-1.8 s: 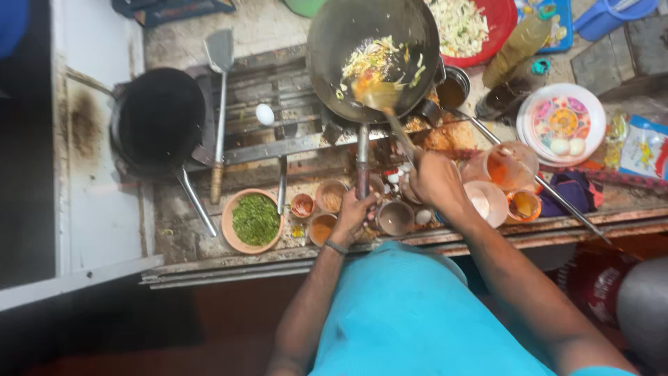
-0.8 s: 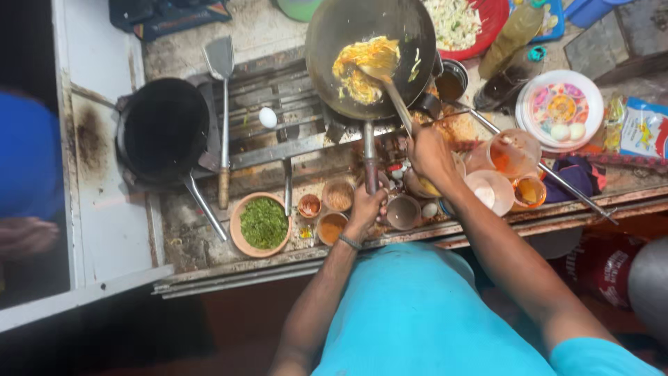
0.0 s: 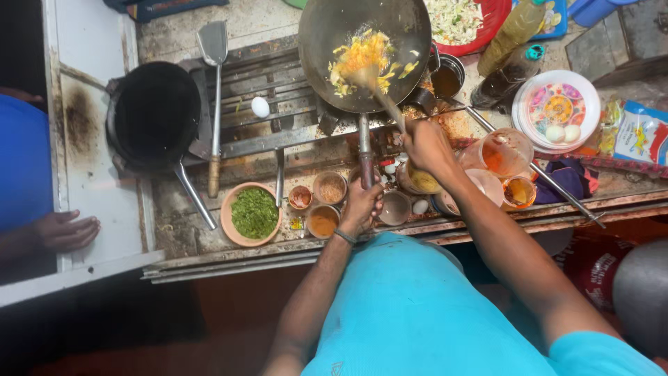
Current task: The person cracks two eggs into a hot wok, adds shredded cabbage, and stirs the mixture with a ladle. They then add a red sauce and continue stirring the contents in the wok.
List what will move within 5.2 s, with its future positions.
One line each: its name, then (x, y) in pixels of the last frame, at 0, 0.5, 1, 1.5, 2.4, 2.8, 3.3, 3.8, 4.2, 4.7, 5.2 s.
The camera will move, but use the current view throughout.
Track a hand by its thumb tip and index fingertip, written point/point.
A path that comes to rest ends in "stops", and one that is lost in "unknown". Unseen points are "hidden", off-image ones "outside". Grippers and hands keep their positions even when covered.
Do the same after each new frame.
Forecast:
long steel ladle: (391, 109) (395, 124) (401, 110) (396, 102) (414, 110) (395, 113) (408, 110) (413, 102) (412, 117) (415, 77) (418, 93)
white egg: (260, 107) (260, 107) (260, 107) (260, 107) (260, 107) (260, 107) (260, 107) (260, 107) (260, 106) (352, 39) (353, 40)
left hand: (384, 193)/(380, 187) (385, 191)/(380, 185) (384, 189)/(379, 183) (385, 194)/(381, 187) (385, 194)/(380, 187) (385, 191)/(379, 183) (385, 188)/(380, 184) (301, 144)/(300, 140) (270, 111)/(252, 97) (344, 49)/(347, 38) (343, 41)/(341, 34)
right hand: (408, 146)/(407, 141) (407, 157)/(410, 145) (407, 147)/(411, 136) (410, 138)/(413, 135) (425, 143)/(427, 125) (413, 151)/(417, 136) (414, 141)/(414, 120) (442, 156)/(433, 144) (434, 170)/(427, 168) (440, 147)/(439, 132) (440, 153)/(438, 138)

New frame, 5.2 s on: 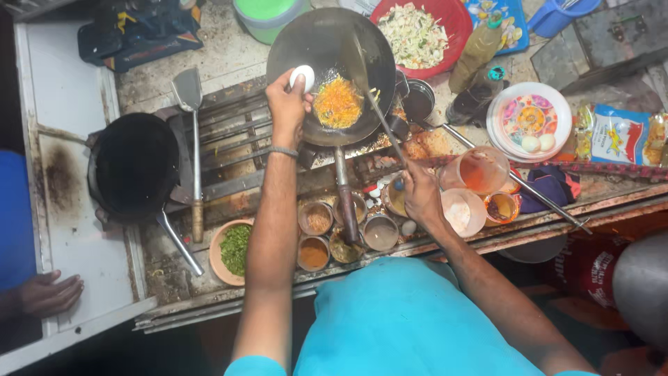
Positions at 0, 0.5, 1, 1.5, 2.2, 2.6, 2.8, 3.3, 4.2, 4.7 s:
long steel ladle: (379, 115) (378, 125) (365, 101) (358, 107) (360, 133) (368, 139) stops
white egg: (302, 78) (295, 74) (307, 66) (305, 72) (305, 73) (319, 67) (312, 61) (315, 49) (302, 25) (310, 23)
left hand: (302, 73)/(301, 66) (297, 75)/(297, 68) (305, 65)/(308, 59) (305, 65)/(311, 59) (302, 66)/(312, 62) (320, 63)/(322, 55) (322, 57)/(324, 50) (328, 57)/(327, 57) (308, 44)/(309, 47) (315, 39)/(315, 40)
right hand: (406, 170)/(402, 155) (402, 178)/(400, 165) (389, 160)/(389, 143) (388, 166)/(387, 149) (377, 169)/(384, 151) (336, 56)/(332, 40) (323, 51)/(319, 45) (330, 56)/(323, 50) (312, 56)/(309, 39) (323, 47)/(329, 48)

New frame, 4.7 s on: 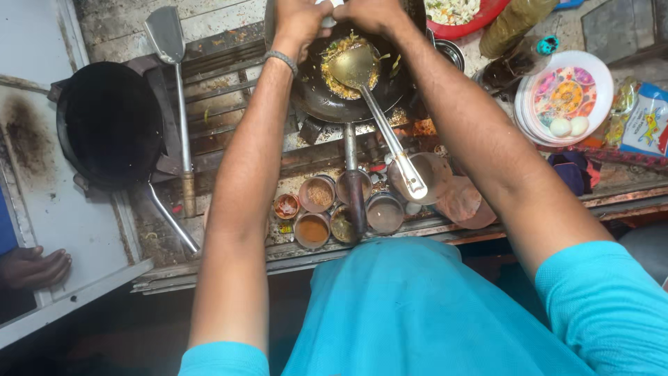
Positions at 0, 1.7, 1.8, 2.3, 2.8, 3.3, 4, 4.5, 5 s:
long steel ladle: (383, 122) (383, 122) (383, 122) (383, 122) (383, 122) (383, 122) (397, 135) (422, 159) (376, 108)
white egg: (330, 8) (254, 36) (245, 74) (325, 204) (541, 267) hidden hidden hidden hidden
large wok with brown handle grip: (347, 47) (347, 47) (347, 47) (347, 47) (347, 47) (345, 76) (350, 79) (345, 78) (345, 77)
left hand: (330, 6)/(330, 7) (250, 37)/(238, 24) (241, 85)/(231, 66) (325, 217)/(318, 189) (355, 212)/(348, 200) (373, 218)/(372, 218) (379, 221)/(371, 222) (375, 222)/(369, 224) (380, 221)/(374, 222)

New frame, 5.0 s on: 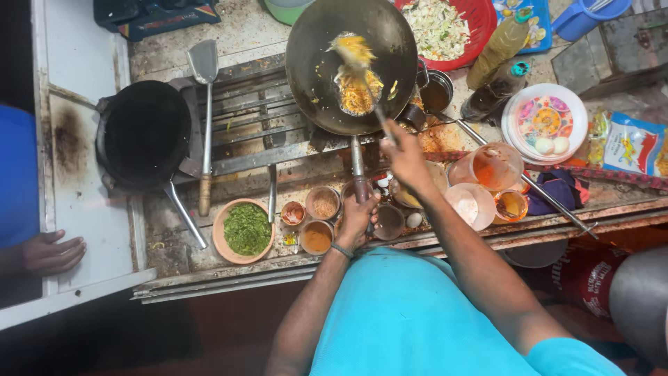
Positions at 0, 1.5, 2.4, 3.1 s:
long steel ladle: (377, 107) (408, 141) (374, 104) (382, 137)
left hand: (379, 195)/(373, 197) (373, 202)/(371, 200) (374, 212)/(369, 207) (377, 214)/(373, 210)
right hand: (385, 143)/(391, 121) (423, 202)/(419, 191) (388, 128)/(383, 105) (406, 166)/(401, 146)

